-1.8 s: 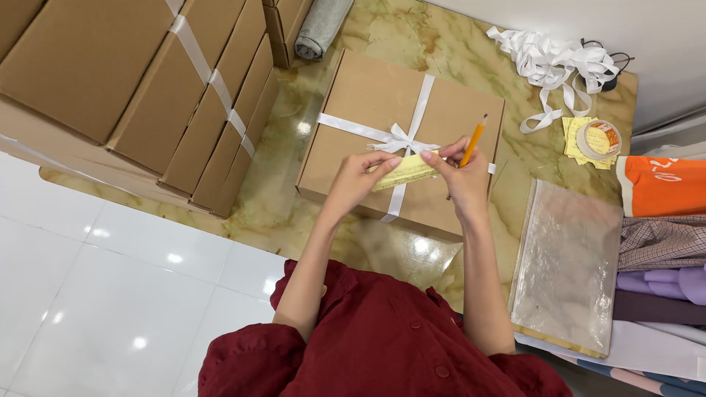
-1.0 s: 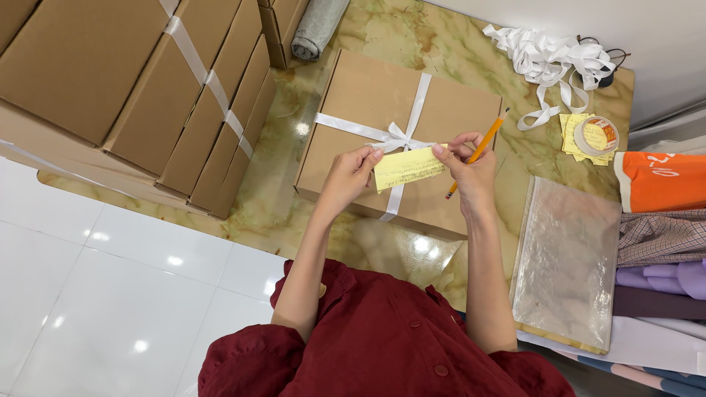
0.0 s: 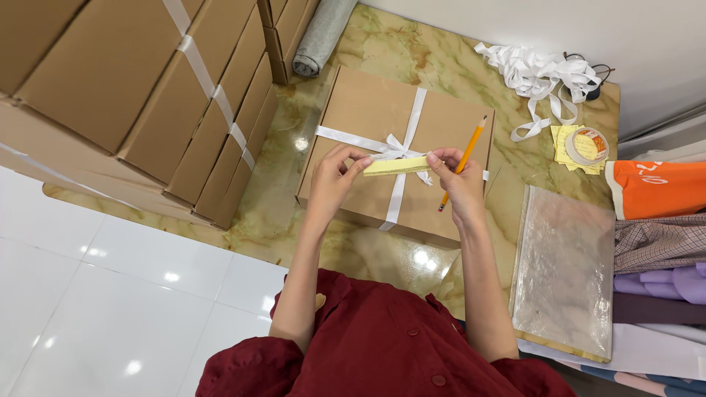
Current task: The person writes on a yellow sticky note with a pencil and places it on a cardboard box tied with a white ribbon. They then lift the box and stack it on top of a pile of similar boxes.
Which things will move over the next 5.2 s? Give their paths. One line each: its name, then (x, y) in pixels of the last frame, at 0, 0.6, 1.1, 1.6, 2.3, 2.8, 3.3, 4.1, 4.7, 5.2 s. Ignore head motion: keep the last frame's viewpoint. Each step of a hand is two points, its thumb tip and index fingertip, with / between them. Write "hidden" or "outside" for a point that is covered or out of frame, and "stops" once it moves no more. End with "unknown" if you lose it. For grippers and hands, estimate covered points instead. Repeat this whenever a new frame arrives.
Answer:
folded yellow sticky note: (396, 165) (329, 181) (319, 176) (338, 174) (407, 196) (413, 180) (419, 128) (414, 104) (415, 100) (418, 97)
orange pencil: (463, 162) (385, 166) (375, 168) (377, 169) (456, 211) (462, 204) (460, 144) (450, 114) (445, 110) (452, 111)
left hand: (371, 159)/(369, 161) (307, 181)/(308, 172) (292, 174)/(300, 176) (320, 171)/(322, 170) (385, 179)/(388, 177) (393, 174)/(394, 171) (400, 127)/(399, 125) (399, 104)/(394, 96) (403, 106)/(402, 94) (407, 106)/(404, 97)
right hand: (428, 155)/(432, 156) (350, 168)/(354, 165) (337, 167)/(340, 164) (339, 174)/(344, 169) (426, 194)/(427, 193) (439, 185)/(439, 190) (436, 133)/(438, 136) (425, 109)/(436, 113) (425, 102)/(429, 105) (435, 103)/(436, 105)

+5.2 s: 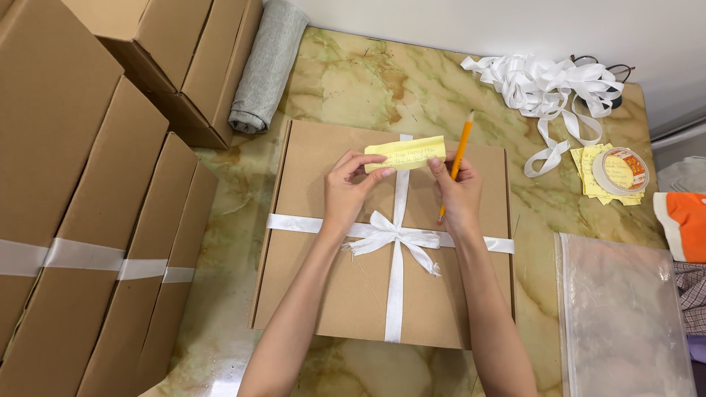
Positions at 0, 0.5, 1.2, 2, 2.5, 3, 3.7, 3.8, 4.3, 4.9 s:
folded yellow sticky note: (405, 153) (403, 162) (400, 158) (400, 166) (405, 160) (404, 158) (401, 159) (402, 159) (404, 158) (401, 169)
left hand: (390, 171)/(384, 156) (395, 175)/(390, 159) (391, 165)/(388, 156) (404, 181)/(395, 161) (392, 173)/(389, 159) (392, 170)/(389, 158) (385, 167)/(379, 160) (386, 168)/(379, 163) (386, 169)/(375, 155) (380, 160)/(383, 166)
right hand: (430, 158)/(431, 158) (412, 166)/(422, 168) (408, 160)/(423, 173) (414, 165)/(421, 173) (419, 165)/(428, 164) (420, 169)/(427, 164) (419, 169)/(427, 164) (417, 168)/(426, 162) (425, 168)/(435, 162) (426, 165)/(434, 161)

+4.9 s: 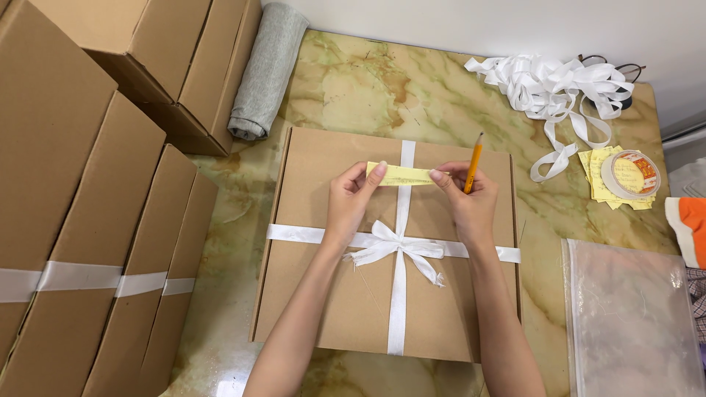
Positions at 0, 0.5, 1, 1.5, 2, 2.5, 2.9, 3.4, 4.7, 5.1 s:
folded yellow sticky note: (404, 175) (402, 175) (407, 175) (423, 181) (426, 188) (419, 175) stops
orange pencil: (469, 184) (468, 181) (465, 180) (471, 175) (483, 174) (463, 175) (462, 177) (456, 178) stops
left hand: (383, 166)/(385, 173) (382, 165)/(384, 164) (372, 162)/(385, 167) (399, 183)/(403, 176) (409, 197)/(408, 183) (402, 187)/(397, 182) stops
right hand: (430, 171)/(439, 167) (436, 166)/(439, 160) (434, 168)/(435, 169) (445, 161)/(443, 160) (443, 166)/(452, 151) (418, 175)/(429, 176) (417, 174)/(424, 172) (425, 173)/(427, 177) (419, 175)/(429, 173) (413, 176)/(424, 175)

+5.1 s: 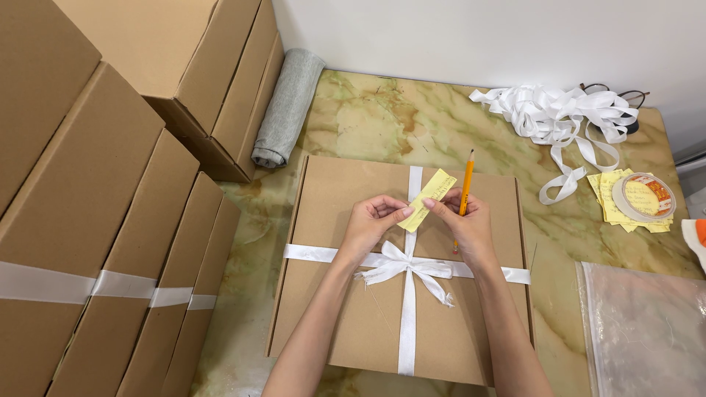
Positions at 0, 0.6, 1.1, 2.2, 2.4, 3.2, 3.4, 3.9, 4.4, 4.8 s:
folded yellow sticky note: (427, 200) (427, 200) (428, 201) (423, 203) (422, 203) (414, 208) (411, 207) (409, 212) (449, 246) (492, 297)
orange pencil: (464, 200) (462, 200) (464, 201) (462, 207) (464, 207) (479, 206) (478, 206) (470, 208) (534, 256) (594, 326)
left hand: (413, 212)/(409, 205) (413, 213)/(409, 205) (415, 214)/(410, 207) (412, 212)/(402, 204) (412, 211)/(402, 202) (410, 204)/(408, 193) (408, 200)/(402, 184) (409, 206)/(404, 194) (451, 248)/(452, 238) (494, 303)/(496, 295)
right hand: (423, 201)/(433, 199) (420, 200)/(433, 199) (420, 200)/(433, 199) (425, 204)/(429, 197) (427, 204)/(433, 197) (441, 200)/(444, 197) (437, 201)/(441, 198) (423, 209)/(427, 199) (466, 252)/(474, 239) (501, 303)/(514, 292)

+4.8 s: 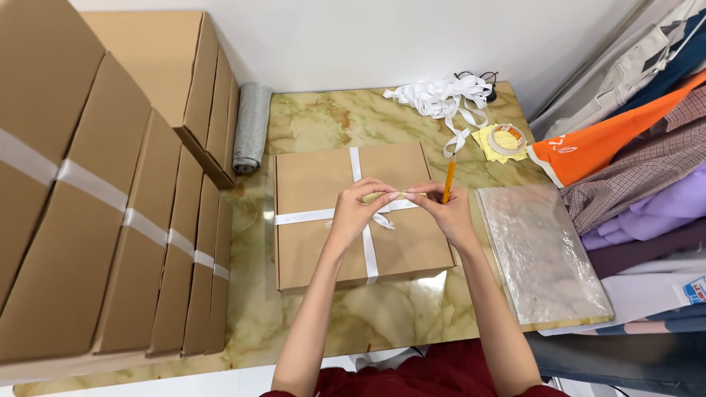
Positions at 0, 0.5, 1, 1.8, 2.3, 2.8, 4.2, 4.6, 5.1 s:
folded yellow sticky note: (397, 195) (407, 207) (401, 211) (369, 193) (375, 190) (371, 200) (353, 171) (347, 173) (367, 190)
orange pencil: (446, 194) (455, 207) (448, 212) (411, 183) (421, 186) (413, 190) (403, 170) (415, 172) (384, 173)
left hand: (397, 196)/(398, 192) (402, 210)/(404, 203) (397, 213)/(400, 208) (367, 189)/(367, 183) (366, 186)/(364, 185) (365, 194)/(365, 192) (341, 168)/(334, 155) (325, 166)/(323, 161) (362, 180)/(370, 178)
right hand: (403, 198)/(408, 190) (407, 209)/(413, 202) (404, 208)/(409, 200) (380, 187)/(382, 183) (388, 184)/(391, 179) (383, 191)/(386, 187) (371, 168)/(374, 165) (386, 166)/(390, 161) (367, 188)/(366, 177)

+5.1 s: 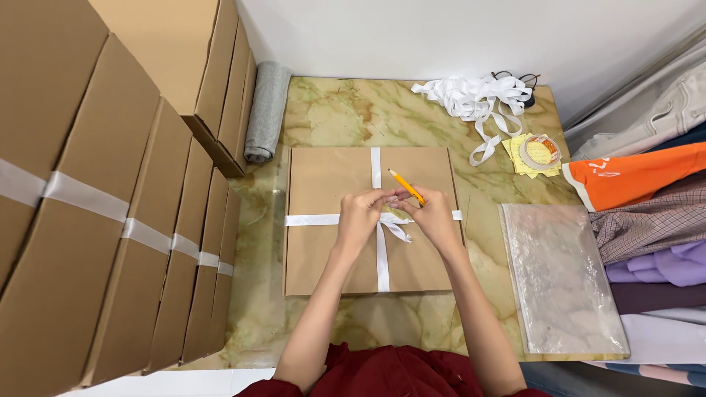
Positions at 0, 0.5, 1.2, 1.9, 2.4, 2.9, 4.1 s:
folded yellow sticky note: (392, 208) (393, 199) (395, 207) (418, 190) (403, 210) (405, 190) (406, 178)
orange pencil: (413, 192) (432, 195) (424, 202) (474, 197) (450, 195) (471, 202) (443, 177)
left hand: (387, 196)/(397, 196) (376, 187)/(382, 184) (388, 199)/(393, 195) (353, 181)/(353, 173) (389, 197)/(386, 195) (393, 184)/(392, 183) (390, 181)/(384, 171)
right hand: (391, 206)/(392, 194) (416, 205)/(417, 199) (408, 212)/(409, 206) (442, 194)/(445, 190) (424, 203)/(427, 197) (469, 193)/(458, 179) (392, 165)/(404, 171)

